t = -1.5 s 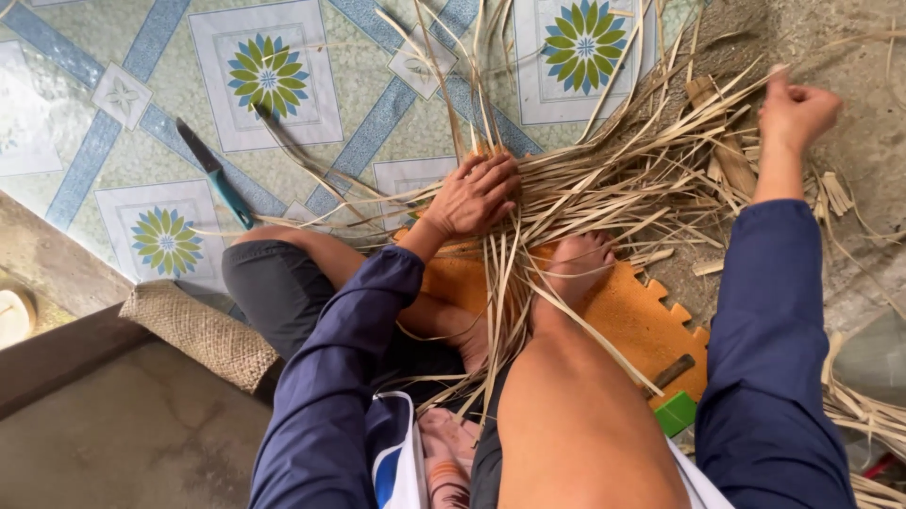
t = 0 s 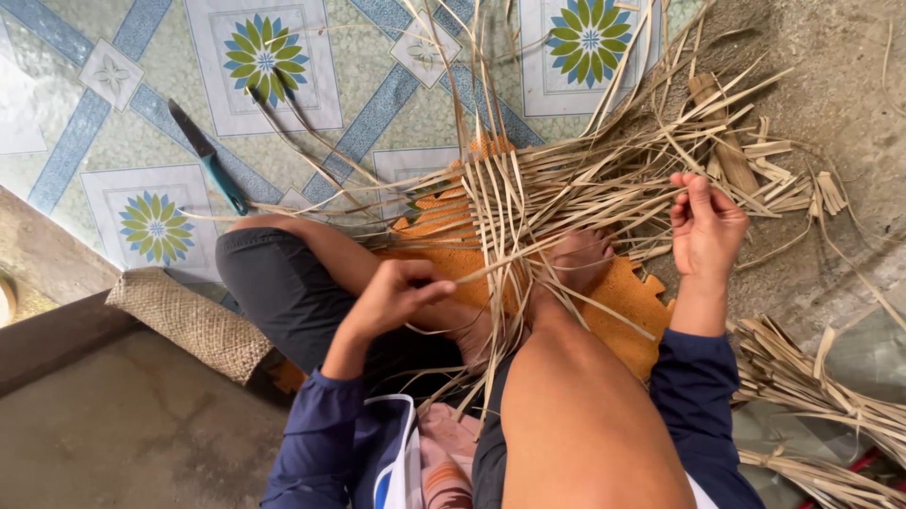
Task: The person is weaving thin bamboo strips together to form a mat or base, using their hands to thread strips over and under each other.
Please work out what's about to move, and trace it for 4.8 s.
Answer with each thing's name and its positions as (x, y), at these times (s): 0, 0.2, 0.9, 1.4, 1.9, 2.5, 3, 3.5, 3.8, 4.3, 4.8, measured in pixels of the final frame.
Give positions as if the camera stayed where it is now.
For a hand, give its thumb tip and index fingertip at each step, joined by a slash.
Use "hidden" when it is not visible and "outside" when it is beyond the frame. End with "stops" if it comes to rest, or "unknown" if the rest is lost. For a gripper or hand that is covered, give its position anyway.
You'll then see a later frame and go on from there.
long thin bamboo strip: (623, 208) (626, 198) (569, 200) (537, 204) (520, 223) (544, 212) (577, 187) (589, 178) (501, 170) (557, 171) (551, 180)
left hand: (449, 290)/(442, 297) (414, 272)/(412, 277) (313, 229)/(308, 229) (190, 207)/(182, 201) (196, 162)/(191, 153) (534, 218)/(546, 227) (304, 213)/(319, 228) (356, 207)/(338, 199) (476, 178)/(450, 182) (473, 276)/(461, 235) (474, 256)/(459, 218)
right hand: (698, 182)/(694, 178) (699, 178)/(702, 173) (905, 177)/(902, 164) unknown

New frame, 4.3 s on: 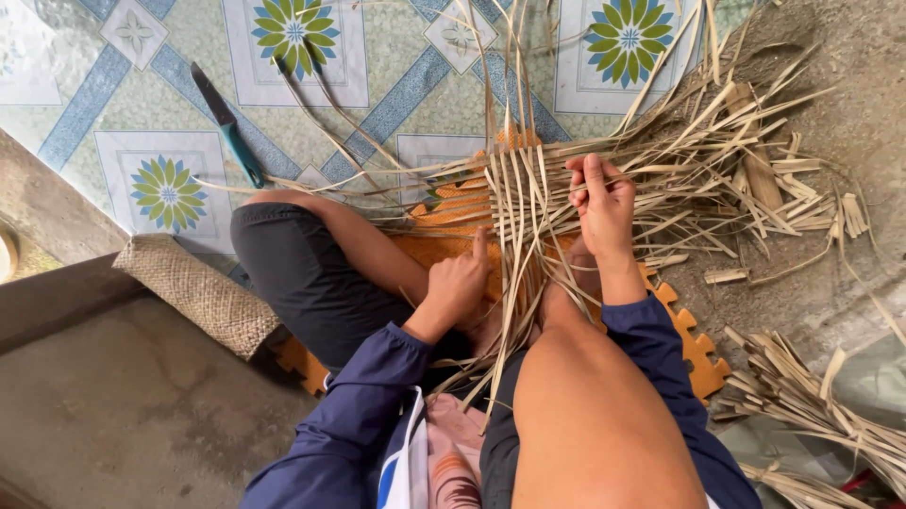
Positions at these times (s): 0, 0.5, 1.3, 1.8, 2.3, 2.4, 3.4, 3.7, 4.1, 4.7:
long thin bamboo strip: (583, 170) (576, 179) (572, 184) (540, 197) (540, 182) (543, 181) (535, 165) (518, 166) (521, 150) (517, 142)
left hand: (487, 270)/(478, 228) (489, 250)/(476, 211) (466, 216)/(469, 173) (536, 195)/(534, 192) (480, 180)/(462, 186) (505, 193)/(498, 204) (389, 149)/(402, 169) (510, 191)/(501, 164) (514, 154)/(514, 155) (511, 145)/(510, 148)
right hand: (592, 153)/(568, 160) (581, 172)/(562, 176) (575, 177)/(558, 180) (519, 217)/(524, 201) (548, 180)/(547, 176) (545, 180)/(545, 176) (526, 170)/(536, 167) (513, 166)/(524, 165) (531, 148)/(535, 129) (533, 143)/(528, 137)

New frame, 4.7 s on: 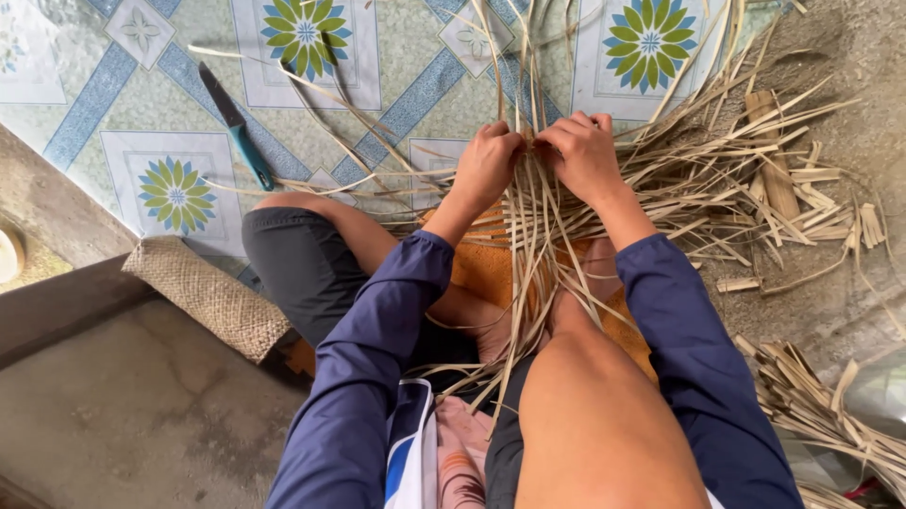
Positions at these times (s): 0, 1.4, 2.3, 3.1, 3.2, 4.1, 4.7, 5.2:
left hand: (520, 147)/(520, 151) (521, 164)/(524, 161) (526, 149)/(523, 144) (533, 175)/(538, 157) (535, 181)/(540, 160) (539, 152)/(535, 140) (533, 149)/(528, 150) (535, 167)/(541, 152)

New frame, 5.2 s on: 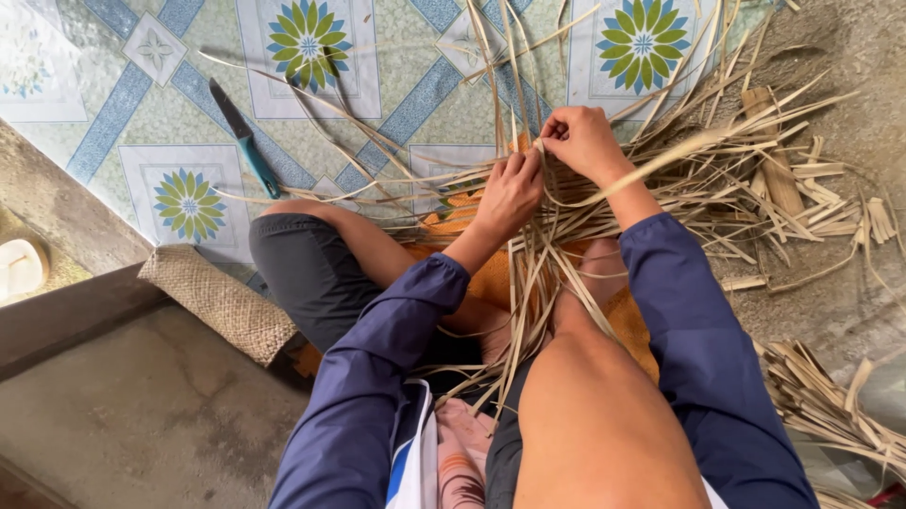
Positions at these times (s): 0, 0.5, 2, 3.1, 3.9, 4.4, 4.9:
left hand: (533, 167)/(538, 153) (540, 185)/(540, 158) (543, 158)/(540, 154) (541, 199)/(553, 161) (511, 162)/(502, 152) (514, 154)/(505, 150) (515, 164)/(514, 158)
right hand: (544, 143)/(544, 138) (542, 58)/(552, 38) (557, 144)/(556, 139) (567, 59)/(548, 42) (530, 168)/(527, 149) (528, 162)/(524, 148) (524, 146)/(525, 144)

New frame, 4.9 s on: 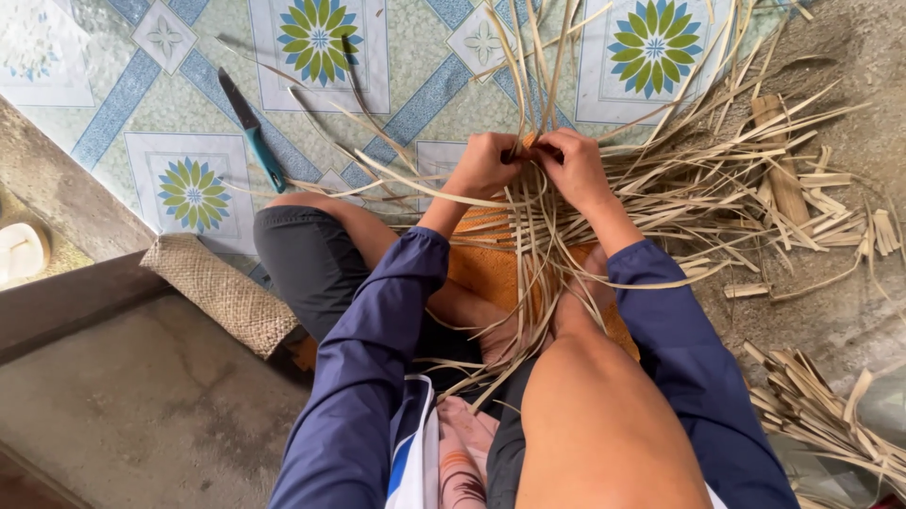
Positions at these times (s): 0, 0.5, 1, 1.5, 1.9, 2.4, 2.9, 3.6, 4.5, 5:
left hand: (524, 165)/(523, 160) (528, 156)/(524, 148) (523, 157)/(519, 146) (518, 165)/(513, 156) (514, 167)/(520, 161) (521, 162)/(516, 154) (507, 171)/(508, 163) (512, 169)/(506, 155) (467, 58)/(474, 64) (491, 164)/(489, 151)
right hand: (533, 148)/(534, 146) (529, 168)/(533, 159) (530, 176)/(528, 163) (530, 166)/(526, 160) (531, 155)/(526, 150) (527, 162)/(525, 152) (518, 175)/(521, 160) (524, 162)/(523, 157) (514, 201)/(514, 188) (509, 190)/(515, 165)

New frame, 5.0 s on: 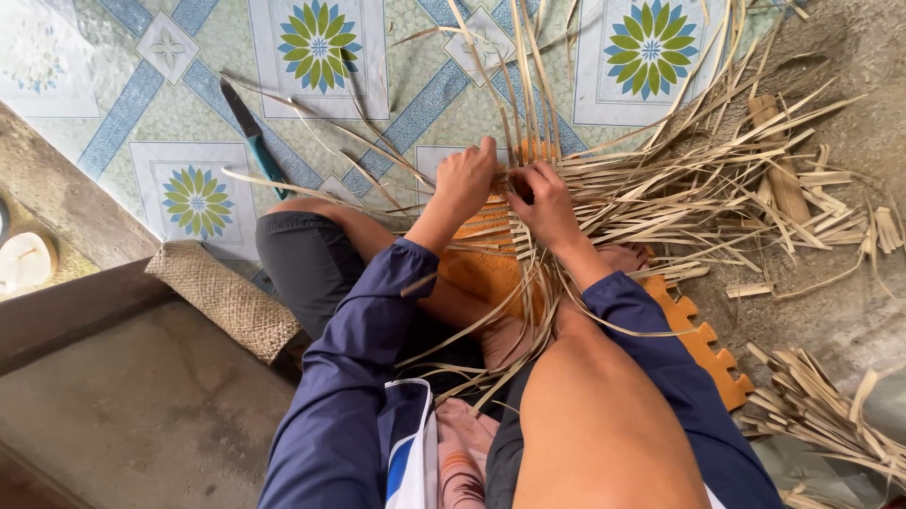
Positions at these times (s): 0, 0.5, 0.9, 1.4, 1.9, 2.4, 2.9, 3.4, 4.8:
left hand: (486, 171)/(484, 158) (470, 165)/(476, 175) (459, 165)/(464, 178) (481, 158)/(484, 152) (504, 169)/(497, 164) (493, 181)/(494, 173) (481, 280)/(488, 240) (480, 259)/(489, 218) (482, 246)/(490, 204)
right hand: (504, 196)/(508, 171) (495, 187)/(509, 176) (504, 175)/(510, 178) (511, 168)/(512, 168) (652, 132)/(656, 143) (503, 213)/(511, 150) stops

